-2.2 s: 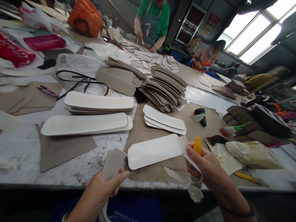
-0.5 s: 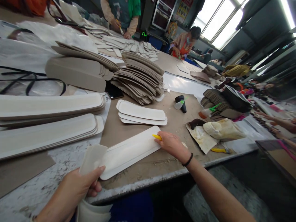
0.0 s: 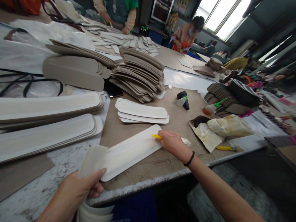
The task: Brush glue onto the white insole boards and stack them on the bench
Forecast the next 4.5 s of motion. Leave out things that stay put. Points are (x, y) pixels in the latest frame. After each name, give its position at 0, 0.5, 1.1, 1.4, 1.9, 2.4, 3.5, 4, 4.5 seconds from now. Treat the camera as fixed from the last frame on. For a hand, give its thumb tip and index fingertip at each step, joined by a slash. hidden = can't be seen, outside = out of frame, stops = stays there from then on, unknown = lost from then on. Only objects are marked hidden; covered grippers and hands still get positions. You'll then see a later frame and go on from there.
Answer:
yellow-handled glue brush: (163, 139) (167, 136) (178, 146) (175, 152) (181, 113) (150, 146) (175, 142) (148, 169) (141, 168)
bunch of thin off-white strips: (91, 180) (92, 182) (76, 194) (72, 195) (82, 164) (90, 186) (86, 186) (87, 185) (85, 189)
white insole board: (132, 152) (132, 152) (133, 159) (132, 157) (140, 113) stops
thin off-white strip: (132, 151) (132, 151) (134, 157) (134, 155) (144, 112) hidden hidden hidden hidden
left hand: (109, 167)/(102, 184) (110, 168)/(101, 185) (100, 172)/(88, 193) (93, 171)/(77, 192) (102, 148)/(101, 150) (108, 165)/(100, 183) (105, 172)/(95, 192) (108, 173)/(104, 186) (106, 174)/(103, 186)
right hand: (159, 138)/(160, 139) (161, 136)/(164, 136) (161, 140)/(170, 144) (164, 140)/(169, 145) (168, 108)/(178, 115) (159, 129)/(147, 140) (170, 139)/(170, 142) (142, 170)/(139, 167) (134, 165)/(134, 164)

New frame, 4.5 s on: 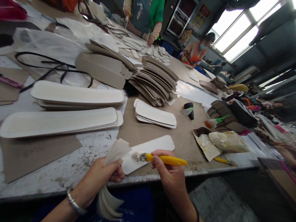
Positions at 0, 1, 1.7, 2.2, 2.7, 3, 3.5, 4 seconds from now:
yellow-handled glue brush: (160, 159) (190, 156) (142, 159) (157, 152) (170, 147) (140, 151) (134, 150) (162, 146)
bunch of thin off-white strips: (111, 170) (108, 172) (112, 174) (103, 173) (96, 172) (105, 182) (109, 172) (111, 168)
thin off-white strip: hidden hidden (129, 152) (145, 149) (159, 146) (156, 166) (154, 159) (143, 155)
left hand: (127, 160)/(124, 170) (126, 159)/(119, 167) (133, 164)/(132, 164) unknown
right hand: (154, 156)/(152, 155) (183, 151)/(178, 152) (130, 158)/(134, 167) unknown

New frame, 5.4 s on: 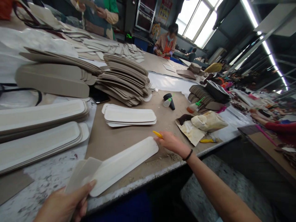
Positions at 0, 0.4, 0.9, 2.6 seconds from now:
yellow-handled glue brush: (160, 136) (165, 152) (165, 129) (170, 140)
bunch of thin off-white strips: (81, 184) (57, 201) hidden (81, 167)
white insole board: (125, 165) (121, 168) (127, 128) hidden
thin off-white strip: (125, 164) (122, 165) (127, 127) hidden
small stack of white insole boards: (129, 117) (129, 117) (129, 117) (132, 146)
left hand: (97, 178)/(82, 213) (85, 183)/(58, 221) unknown
right hand: (155, 137)/(157, 139) (153, 146)/(159, 149) (153, 118)/(160, 124) (165, 147)/(165, 141)

